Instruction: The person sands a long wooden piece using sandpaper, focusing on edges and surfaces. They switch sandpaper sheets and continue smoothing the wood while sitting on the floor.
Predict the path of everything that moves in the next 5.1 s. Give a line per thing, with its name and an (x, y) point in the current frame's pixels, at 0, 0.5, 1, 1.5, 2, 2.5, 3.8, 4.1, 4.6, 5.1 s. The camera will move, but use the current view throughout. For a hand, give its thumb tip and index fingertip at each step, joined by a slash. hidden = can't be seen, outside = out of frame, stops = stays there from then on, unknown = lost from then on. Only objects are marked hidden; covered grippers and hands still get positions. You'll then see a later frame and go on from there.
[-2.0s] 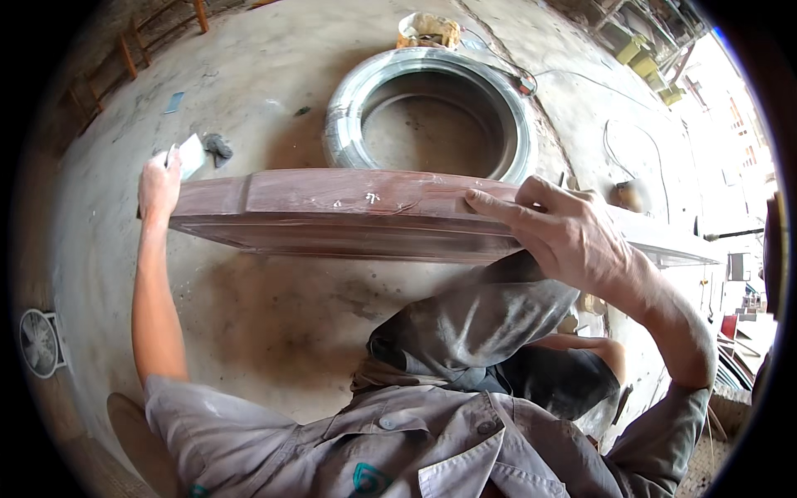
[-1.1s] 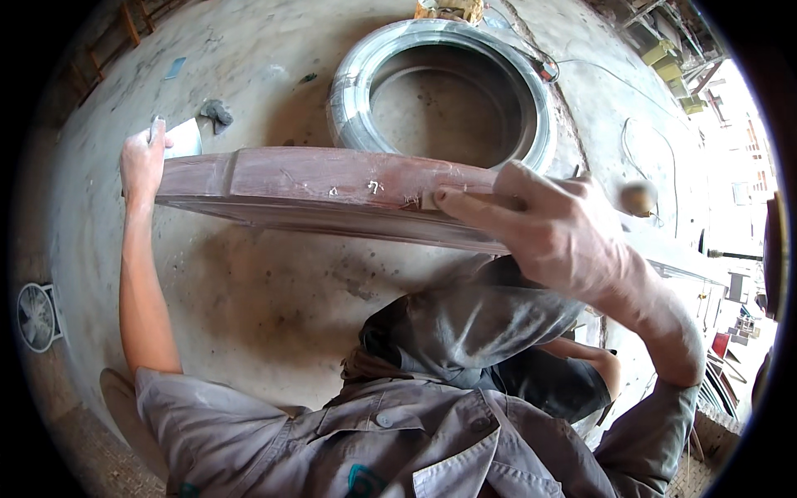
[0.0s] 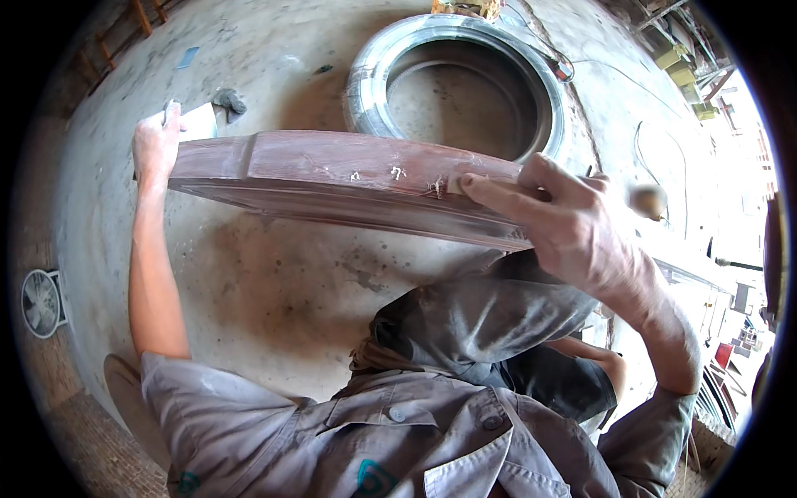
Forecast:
narrow hand scraper: (496, 188) (479, 191) (471, 193) (481, 196) (459, 193) (451, 192) (432, 186) (435, 188) (439, 192) (426, 184)
right hand: (528, 207)/(475, 181) (520, 211)/(455, 187) (514, 215)/(449, 190) (514, 216)/(460, 187) (499, 220)/(435, 186) (488, 215)/(424, 184) (467, 216)/(408, 185) (481, 218)/(411, 182) (469, 216)/(413, 189) (464, 208)/(403, 185)

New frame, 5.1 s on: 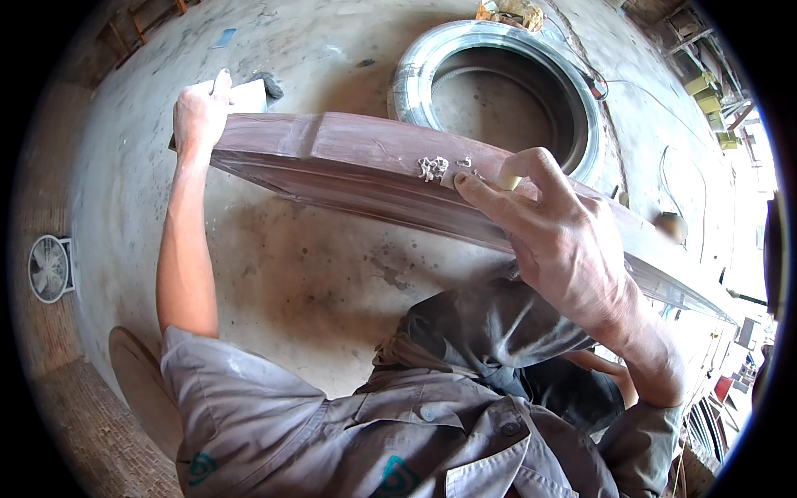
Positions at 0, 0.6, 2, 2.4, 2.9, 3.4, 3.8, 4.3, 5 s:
narrow hand scraper: (491, 188) (484, 186) (453, 176) (470, 185) (438, 165) (456, 179) (436, 162) (415, 146) (460, 184)
right hand: (521, 215)/(471, 186) (513, 215)/(466, 183) (482, 201)/(435, 171) (507, 220)/(453, 183) (473, 196)/(426, 158) (492, 215)/(433, 169) (464, 197)/(421, 150) (458, 172)/(401, 136) (485, 214)/(438, 173)

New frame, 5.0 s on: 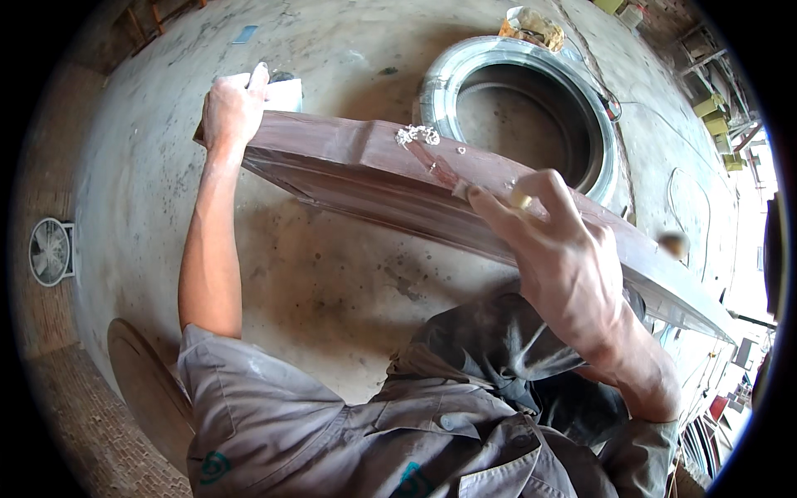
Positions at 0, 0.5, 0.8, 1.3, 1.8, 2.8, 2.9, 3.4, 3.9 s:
narrow hand scraper: (501, 202) (497, 199) (485, 188) (558, 230) (571, 233) (553, 223) (583, 214) (655, 191) (655, 186)
white sandpaper sheet: (283, 95) (280, 97) (283, 99) (277, 96) (273, 98) (278, 91) (269, 78) (322, 120) (305, 140)
left hand: (266, 67)/(259, 95) (265, 69)/(260, 96) (268, 69)/(261, 96) (262, 69)/(255, 93) (257, 70)/(250, 94) (264, 78)/(258, 86) (260, 76)/(255, 74) (288, 137)/(292, 123) (302, 154)/(314, 127)
right hand: (521, 232)/(482, 190) (522, 230)/(484, 192) (512, 219)/(465, 176) (570, 249)/(541, 223) (589, 251)/(558, 225) (577, 251)/(553, 217) (618, 225)/(614, 189) (659, 198)/(656, 196) (660, 195)/(656, 190)

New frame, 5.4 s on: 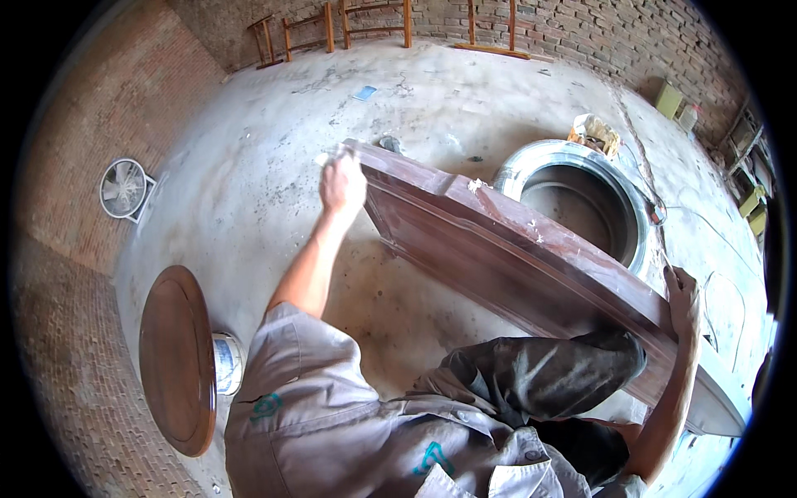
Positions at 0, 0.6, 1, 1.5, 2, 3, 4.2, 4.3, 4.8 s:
white sandpaper sheet: (329, 157) (372, 153) (333, 145) (415, 180) (415, 166) (463, 188) (474, 194) (461, 194) (484, 213)
left hand: (354, 157)/(354, 163) (400, 152)/(399, 164) (361, 134)/(361, 139) (434, 199)/(436, 184) (439, 178)/(442, 164) (489, 206)/(489, 196) (499, 217)/(502, 207) (484, 216)/(480, 200) (511, 241)/(508, 227)

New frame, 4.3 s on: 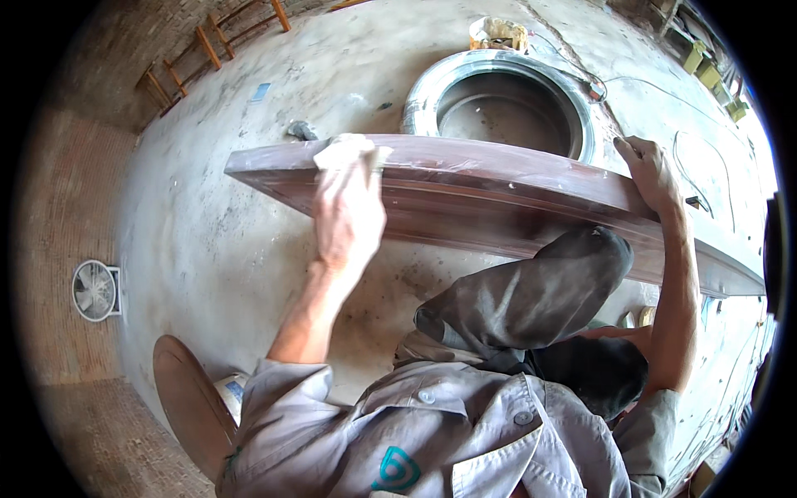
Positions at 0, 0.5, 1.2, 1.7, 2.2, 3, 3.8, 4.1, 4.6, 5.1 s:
narrow hand scraper: (625, 139) (624, 143) (623, 142) (623, 140) (622, 138) (635, 142) (508, 173) (518, 171) (483, 170) (462, 165)
white sandpaper sheet: (345, 153) (374, 162) (421, 168) (377, 166) (568, 180) (273, 141) (284, 126) stops
left hand: (377, 165)/(370, 150) (412, 179)/(409, 165) (455, 195)/(450, 177) (414, 184)/(410, 166) (585, 216)/(587, 191) (281, 135)/(282, 154) (279, 113)/(273, 134) (280, 113)/(278, 136) stops
right hand: (620, 144)/(625, 149) (621, 143)/(625, 149) (620, 143)/(624, 146) (618, 140)/(623, 145) (620, 139)/(622, 143) (630, 139)/(631, 137) (532, 190)/(497, 169) (532, 184)/(500, 165) (509, 184)/(470, 167) (490, 189)/(448, 165)

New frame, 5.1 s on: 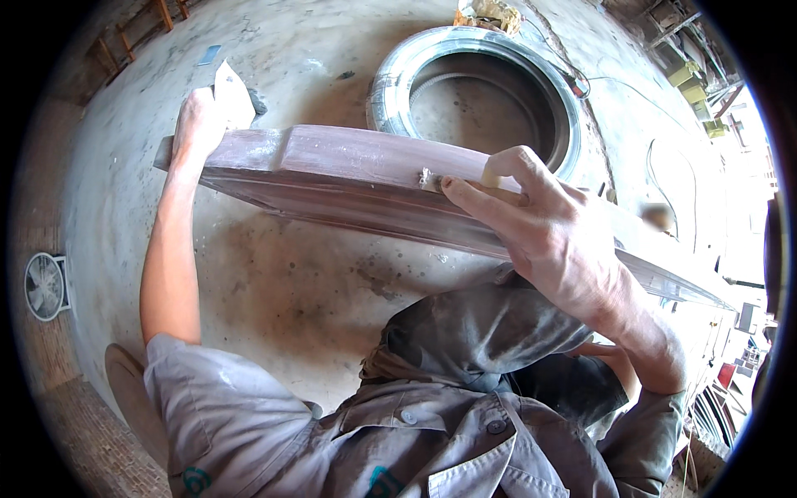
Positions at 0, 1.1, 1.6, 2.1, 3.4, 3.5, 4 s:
narrow hand scraper: (476, 188) (540, 218) (468, 191) (498, 204) (420, 173) (463, 192) (430, 175)
right hand: (506, 222)/(459, 187) (549, 234)/(512, 210) (498, 225)/(453, 190) (521, 227)/(475, 199) (455, 194)/(401, 174) (479, 206)/(432, 180) (465, 204)/(413, 176)

